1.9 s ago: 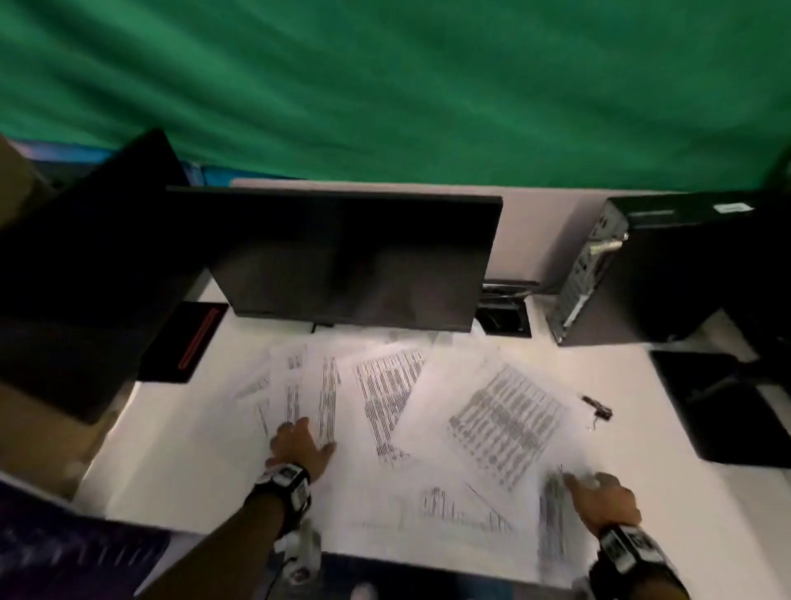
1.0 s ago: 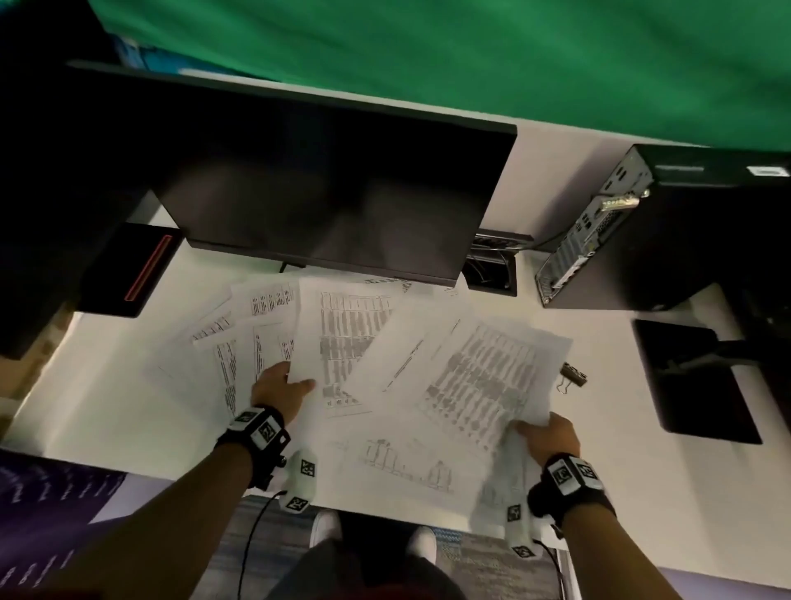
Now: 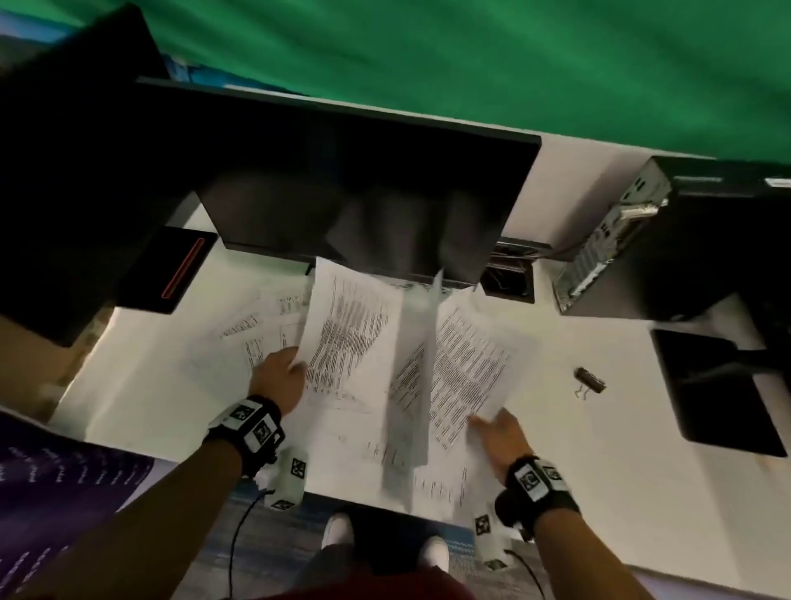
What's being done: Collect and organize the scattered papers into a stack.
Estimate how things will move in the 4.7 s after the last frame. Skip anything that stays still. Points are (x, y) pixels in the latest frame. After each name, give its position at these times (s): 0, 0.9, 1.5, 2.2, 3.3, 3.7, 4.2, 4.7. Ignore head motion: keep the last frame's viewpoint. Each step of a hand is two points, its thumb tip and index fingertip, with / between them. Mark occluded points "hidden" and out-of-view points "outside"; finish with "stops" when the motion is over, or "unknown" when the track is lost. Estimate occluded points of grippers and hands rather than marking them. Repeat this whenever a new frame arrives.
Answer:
stack of printed papers: (467, 377) (425, 427) (419, 423) (430, 412) (484, 437) (501, 447) stops
left hand: (302, 360)/(305, 357) (380, 432)/(374, 408) (366, 426)/(356, 398) (369, 397)/(365, 400) (426, 420)/(431, 389) (348, 337)/(356, 324) (434, 378)/(430, 357) (443, 408)/(440, 385)
right hand: (469, 413)/(487, 412) (457, 437)/(471, 425) (475, 453)/(477, 436) (478, 443)/(480, 431) (522, 464)/(522, 456) (549, 478)/(542, 470) (547, 486)/(536, 471) (542, 485)/(543, 473)

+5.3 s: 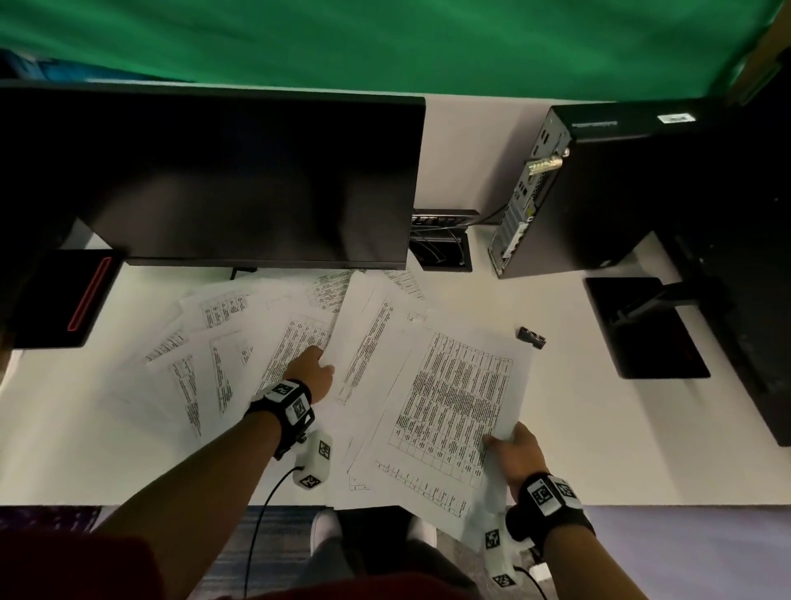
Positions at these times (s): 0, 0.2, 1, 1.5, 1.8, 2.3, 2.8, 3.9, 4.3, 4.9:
stack of printed papers: (447, 418) (449, 418) (422, 416) (432, 423) (432, 441) (435, 419) (434, 323) (474, 422) (453, 417) (449, 426)
left hand: (329, 363)/(321, 355) (281, 351)/(284, 322) (367, 411)/(336, 415) (267, 332)/(275, 329) (293, 345)/(273, 326) (370, 397)/(361, 391) (334, 339)/(331, 326) (355, 391)/(329, 392) (336, 395)/(322, 372) (263, 306)/(265, 287)
right hand: (490, 440)/(491, 432) (486, 437)/(489, 428) (446, 420)/(466, 414) (468, 439)/(476, 427) (464, 418)/(475, 421) (457, 438)/(464, 412) (467, 376)/(467, 351) (500, 459)/(504, 477) (484, 452)/(485, 457) (481, 448)/(482, 453)

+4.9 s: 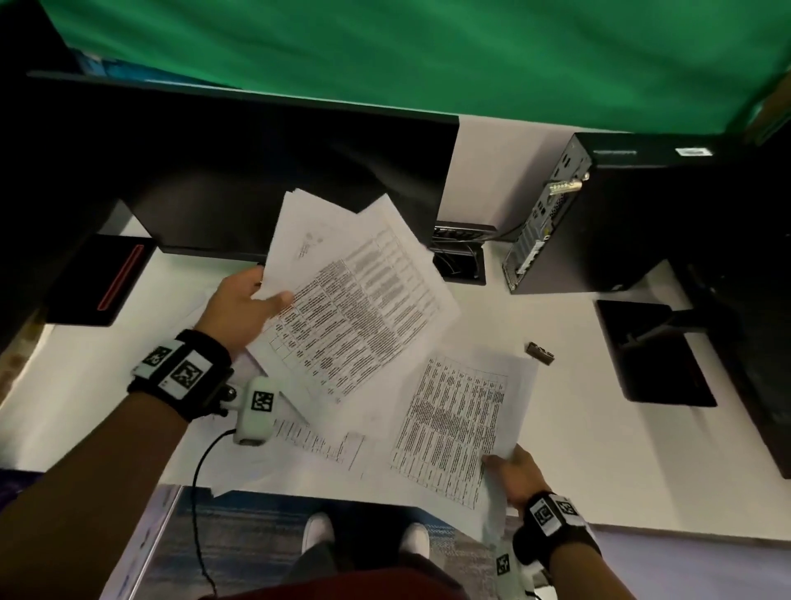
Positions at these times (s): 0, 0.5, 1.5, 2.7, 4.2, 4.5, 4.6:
stack of printed papers: (455, 433) (436, 436) (470, 455) (438, 445) (433, 443) stops
left hand: (292, 297)/(295, 280) (390, 406)/(384, 398) (370, 315)/(361, 312) (279, 355)/(278, 342) (292, 377)/(253, 373) (241, 350)/(234, 338) (214, 331)/(204, 316)
right hand: (485, 457)/(485, 462) (479, 432)/(481, 438) (502, 416)/(485, 446) (470, 456)/(484, 444) (472, 462)/(483, 453) (475, 448)/(484, 449) (476, 453)/(484, 452)

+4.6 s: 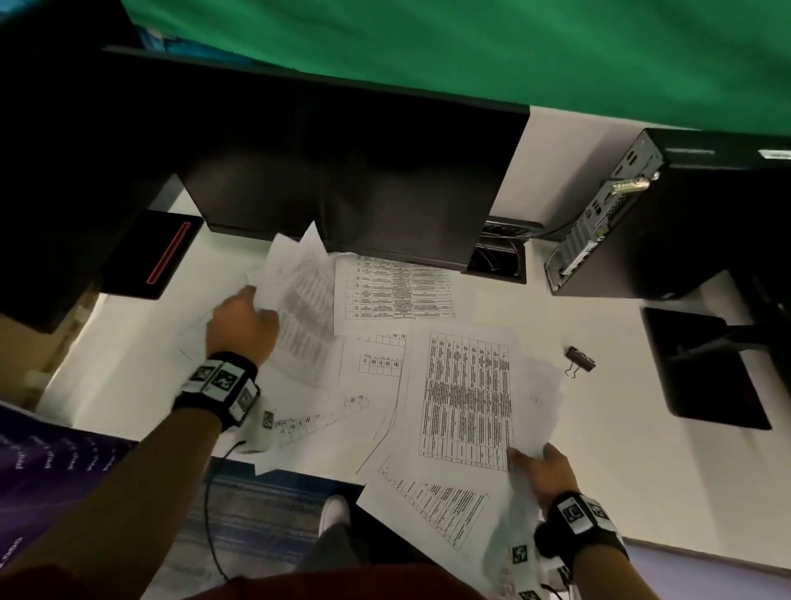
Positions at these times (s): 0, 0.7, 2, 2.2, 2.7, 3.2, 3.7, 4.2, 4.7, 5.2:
stack of printed papers: (462, 443) (455, 449) (470, 444) (471, 444) (470, 441) (469, 444) (449, 457) (466, 460) (453, 446) (472, 450)
fanned bunch of printed sheets: hidden hidden (298, 340) (308, 340) (234, 283) (231, 223) (425, 430) (385, 253) (437, 413) hidden
left hand: (262, 312)/(252, 297) (379, 365)/(380, 344) (297, 350)/(264, 346) (289, 350)/(276, 340) (181, 267)/(167, 259) (163, 237)/(134, 212) (398, 410)/(395, 400) (326, 265)/(322, 250) (402, 386)/(394, 361) (343, 337)/(314, 326)
right hand: (509, 454)/(516, 454) (514, 441)/(519, 443) (510, 456)/(515, 453) (511, 457)/(517, 453) (512, 457)/(516, 451) (514, 456)/(514, 449) (500, 438)/(519, 441) (507, 455)/(516, 447) (522, 434)/(522, 435) (522, 468)/(528, 451)

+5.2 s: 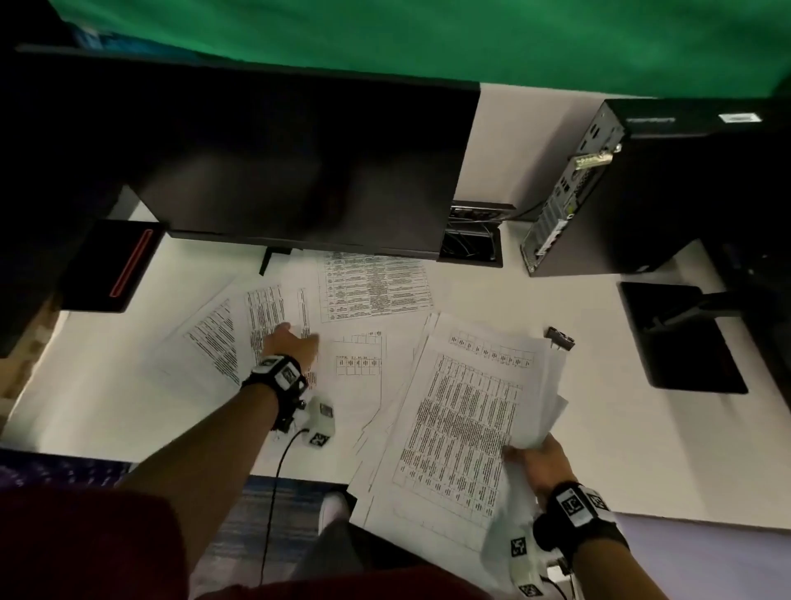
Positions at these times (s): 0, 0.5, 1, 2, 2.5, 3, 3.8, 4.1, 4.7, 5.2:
stack of printed papers: (455, 439) (458, 439) (463, 438) (461, 440) (441, 439) (453, 444) (452, 448) (452, 452) (436, 424) (437, 418)
small bunch of printed sheets: (269, 319) (268, 315) (283, 346) (242, 283) (418, 419) hidden hidden hidden hidden hidden
left hand: (317, 337)/(287, 328) (308, 323)/(292, 313) (195, 356)/(189, 337) (163, 307)/(155, 285) (358, 367)/(376, 341) (344, 331)/(305, 321) (307, 318)/(326, 284) (307, 330)/(316, 299) (373, 435)/(366, 386) (237, 345)/(158, 373)
right hand: (505, 453)/(510, 436) (505, 456)/(509, 442) (502, 455)/(510, 440) (502, 453)/(510, 445) (509, 420)/(512, 425) (496, 444)/(509, 436) (497, 442)/(509, 435) (487, 430)/(497, 420) (467, 418)/(485, 408) (471, 438)/(481, 425)

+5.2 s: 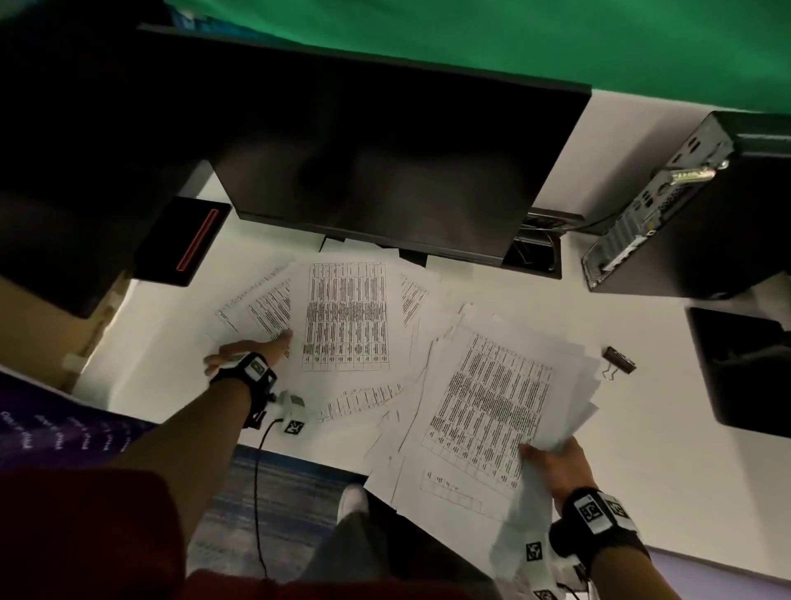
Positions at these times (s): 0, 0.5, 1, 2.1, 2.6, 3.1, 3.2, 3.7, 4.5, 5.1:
stack of printed papers: (482, 427) (483, 428) (485, 429) (496, 437) (492, 432) (491, 430) (491, 432) (494, 437) (430, 419) (436, 438)
loose bunch of printed sheets: (340, 322) (341, 328) (326, 314) (410, 395) (345, 360) (340, 363) (342, 364) (371, 367) (397, 386) hidden
left hand: (294, 330)/(218, 348) (297, 333)/(224, 335) (282, 326)/(258, 308) (364, 383)/(341, 363) (309, 361)/(255, 359) (295, 360)/(253, 361) (295, 365)/(262, 361) (346, 387)/(323, 373) (373, 397)/(350, 390) (384, 422)/(368, 407)
right hand: (518, 452)/(529, 440) (520, 447)/(531, 437) (518, 449)/(530, 433) (538, 451)/(535, 444) (532, 440)/(537, 431) (531, 439)/(536, 432) (532, 439)/(535, 434) (523, 441)/(532, 428) (514, 412)/(513, 411) (501, 419)/(509, 418)

